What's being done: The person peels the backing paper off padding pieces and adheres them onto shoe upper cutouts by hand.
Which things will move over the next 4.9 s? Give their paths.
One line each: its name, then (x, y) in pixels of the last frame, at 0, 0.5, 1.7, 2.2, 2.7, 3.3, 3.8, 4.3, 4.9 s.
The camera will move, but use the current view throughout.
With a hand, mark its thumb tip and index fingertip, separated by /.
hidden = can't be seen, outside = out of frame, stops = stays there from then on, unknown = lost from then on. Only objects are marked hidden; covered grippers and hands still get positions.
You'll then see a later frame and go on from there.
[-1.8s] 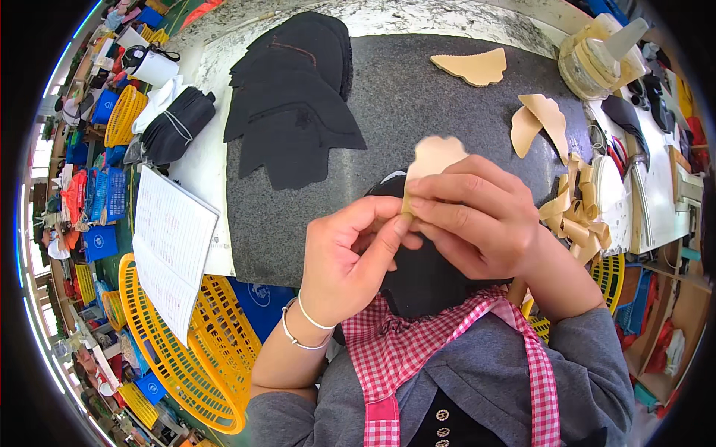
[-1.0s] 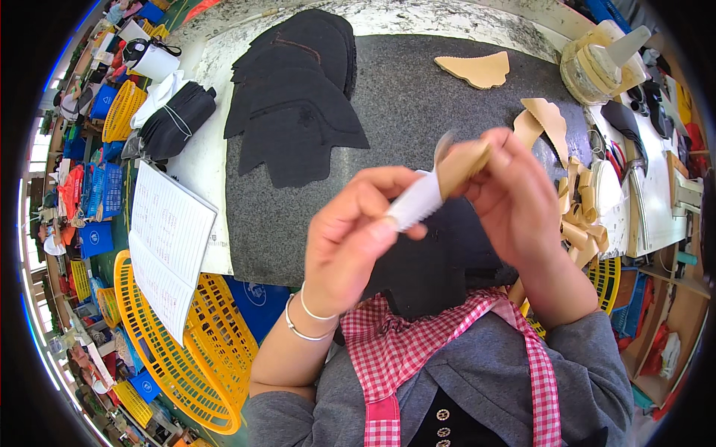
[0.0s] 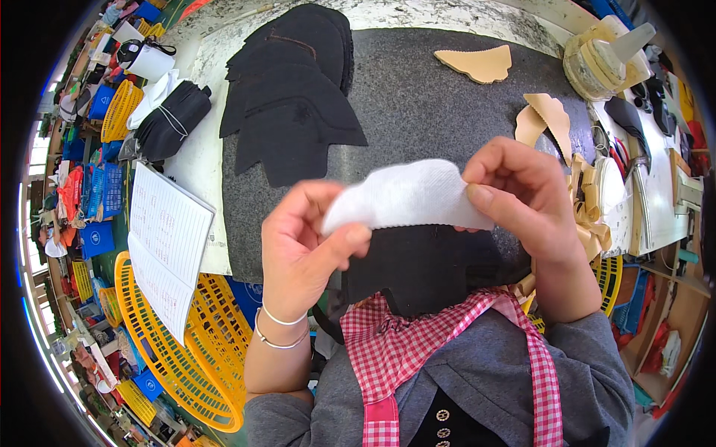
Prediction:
scalloped padding piece: (552, 118) (552, 118) (462, 159) (422, 154) (427, 154) (428, 131) (394, 126) (442, 117) (510, 65)
black shoe upper cutout: (293, 125) (293, 125) (435, 244) (426, 246) stops
left hand: (364, 231)/(347, 192) (384, 227)/(358, 241) (390, 197)/(397, 171) (416, 200)/(429, 181) (438, 230)/(421, 197) (364, 166)/(357, 183) (397, 148)/(328, 77) (436, 130)/(439, 63) (442, 153)/(435, 125)
right hand: (471, 192)/(468, 186) (433, 197)/(457, 193) (497, 152)/(482, 136) (450, 212)/(446, 183) (448, 196)/(450, 184) (576, 121)/(559, 109) (493, 199)/(495, 186) (449, 128)/(466, 127) (517, 102)/(535, 89)

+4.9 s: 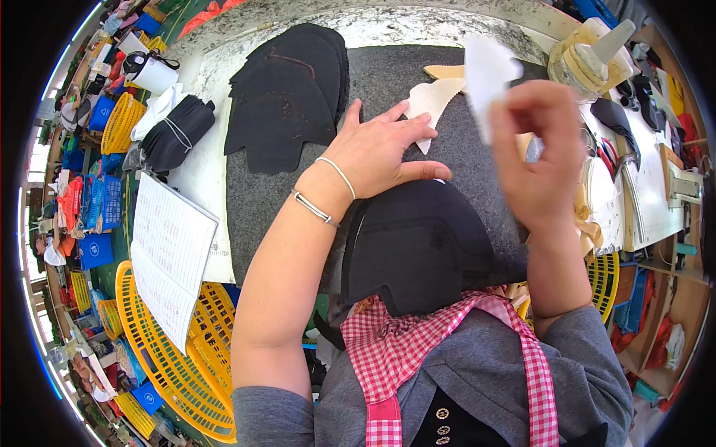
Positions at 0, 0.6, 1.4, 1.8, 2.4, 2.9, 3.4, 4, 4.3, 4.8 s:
scalloped padding piece: (488, 76) (410, 211) (409, 212) (409, 212) hidden hidden hidden hidden hidden hidden
scalloped padding piece: (428, 104) (408, 107) (391, 112) (403, 120) (429, 137) (371, 170) (415, 156) (385, 157) (412, 161) (418, 243)
black shoe upper cutout: (280, 114) (280, 114) (294, 120) (274, 139) (422, 269) stops
left hand: (433, 162)/(427, 136) (378, 229)/(370, 240) (294, 124)/(247, 94) (233, 145)/(212, 115) (396, 213)/(404, 206) (405, 234)/(408, 213) (399, 214)/(402, 207) (403, 225)/(408, 210) (423, 261)/(396, 239) (363, 244)/(374, 198)
right hand: (497, 109)/(512, 96) (443, 205)/(460, 199) (397, 127)/(379, 124) (467, 120)/(445, 109) (438, 219)/(422, 195) (425, 221)/(426, 206) (422, 216)/(424, 205) (434, 217)/(432, 206) (432, 236)/(430, 230) (522, 131)/(511, 139)

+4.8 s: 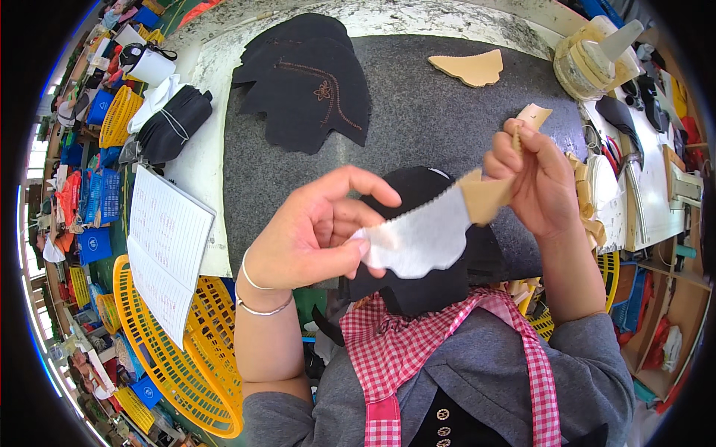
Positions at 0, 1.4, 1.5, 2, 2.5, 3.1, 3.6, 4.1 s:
scalloped padding piece: (421, 238) (409, 202) (409, 202) (409, 202) hidden hidden hidden hidden
scalloped padding piece: (531, 118) (520, 136) (523, 136) (498, 139) (449, 155) (405, 165) (411, 202) (384, 140)
black embroidered shoe upper cutout: (305, 96) (305, 96) (305, 96) (294, 99) (421, 245) stops
tan backing paper: (488, 192) (543, 233) (543, 233) (543, 233) hidden hidden hidden hidden
tan backing paper: hidden hidden hidden hidden hidden hidden (452, 162) (527, 270)
left hand: (364, 238)/(376, 191) (349, 181)/(328, 168) (310, 101)/(298, 83) (239, 89)/(219, 52) (414, 239)/(406, 219) (409, 213)/(416, 203) (372, 232)/(397, 223) (305, 183)/(331, 183)
right hand: (528, 126)/(517, 134) (517, 140)/(519, 128) (539, 140)/(530, 130) (511, 134)/(499, 128) (456, 224)/(444, 201) (439, 208)/(444, 201) (487, 144)/(467, 141) (508, 248)/(498, 240)

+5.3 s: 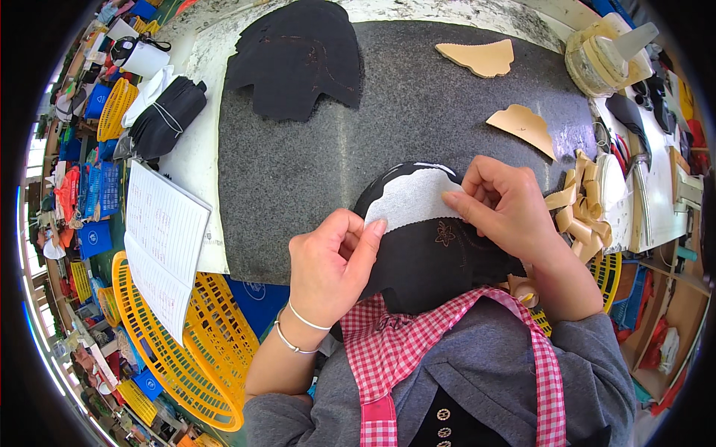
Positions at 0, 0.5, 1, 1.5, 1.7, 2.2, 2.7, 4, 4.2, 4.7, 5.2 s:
scalloped padding piece: (524, 126) (524, 126) (505, 118) (479, 123) (444, 160) (402, 159) (418, 164) (407, 202) (405, 197) (410, 198) hidden
stack of tan padding pieces: (480, 57) (480, 57) (480, 57) (480, 57) (480, 57) (480, 57) (480, 57) (480, 57) (480, 57) (474, 54) (498, 101)
black shoe upper cutout: (296, 65) (296, 65) (334, 107) (434, 244) (434, 271) (434, 271) (434, 271) (434, 271) (434, 271) (434, 271) hidden
black shoe upper cutout: hidden hidden hidden (333, 119) (333, 119) (333, 119) (333, 119) (333, 119) (333, 119) (335, 110) (430, 226)
left hand: (380, 227)/(365, 243) (366, 194)/(324, 191) (311, 98)/(279, 73) (378, 232)/(370, 176) (381, 235)/(370, 203) (377, 222)/(380, 213) (422, 236)/(401, 218) (376, 230)/(364, 243) (381, 221)/(358, 235) (334, 116)/(276, 82) (377, 224)/(340, 155)
right hand: (451, 200)/(472, 203) (438, 198)/(477, 190) (508, 126)/(508, 118) (489, 141)/(476, 124) (443, 216)/(437, 199) (416, 251)/(428, 230) (436, 222)/(438, 215) (440, 200)/(460, 200) (428, 200)/(458, 190) (467, 71)/(471, 67) (482, 118)/(493, 117)

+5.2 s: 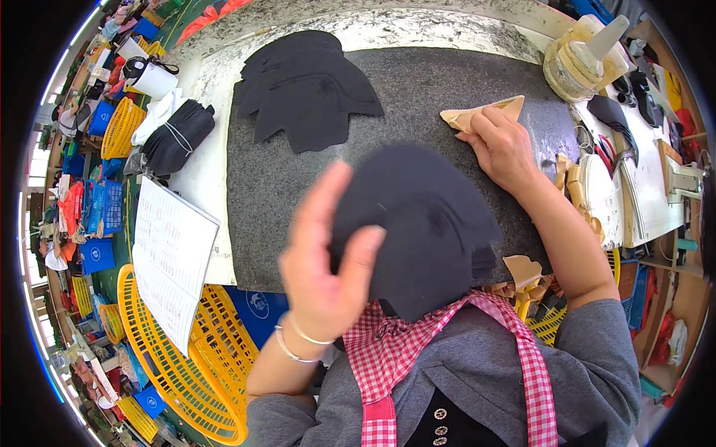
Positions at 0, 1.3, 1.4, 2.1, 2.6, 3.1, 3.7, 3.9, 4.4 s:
scalloped padding piece: hidden (424, 107) (409, 107) (396, 127) (417, 226) (419, 150) (390, 156) (423, 144) (409, 229)
stack of tan padding pieces: (481, 115) (473, 142) stops
black shoe upper cutout: (414, 223) (424, 272) stops
left hand: (371, 229)/(337, 169) (421, 174)/(425, 167) (417, 182)/(421, 171) (434, 229)/(409, 198) (360, 214)/(357, 159) (419, 194)/(414, 190) (439, 217)/(433, 200) (417, 212)/(411, 208) (358, 236)/(366, 170)
right hand: (466, 132)/(477, 131) (442, 178)/(443, 158) (440, 181)/(441, 166) (438, 195)/(435, 193) (572, 129)/(562, 141) (436, 209)/(438, 188) (449, 203)/(449, 196) (456, 192)/(457, 185) (559, 208)/(546, 201)

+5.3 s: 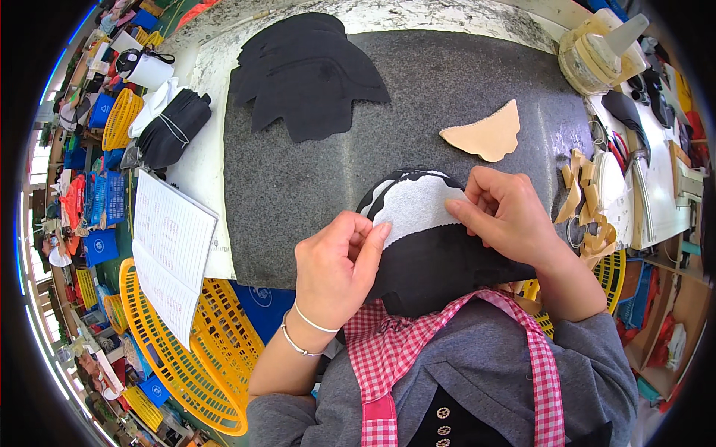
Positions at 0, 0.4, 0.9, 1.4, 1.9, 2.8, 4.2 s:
scalloped padding piece: hidden hidden (492, 125) (491, 134) (400, 146) (426, 228) (421, 193)
black shoe upper cutout: (315, 92) (315, 92) (292, 68) (444, 244) (437, 281) stops
tan backing paper: hidden hidden hidden hidden hidden (485, 176) (528, 230)
left hand: (386, 228)/(370, 239) (340, 148)/(314, 155) (316, 80)/(260, 59) (384, 215)/(378, 175) (417, 219)/(427, 211) (394, 235)/(373, 207) (434, 232)/(410, 224)
right hand: (452, 207)/(476, 214) (467, 161)/(493, 139) (487, 158)/(497, 157) (493, 184)/(483, 165) (444, 231)/(446, 208) (527, 144)/(505, 147) (465, 212)/(463, 211)

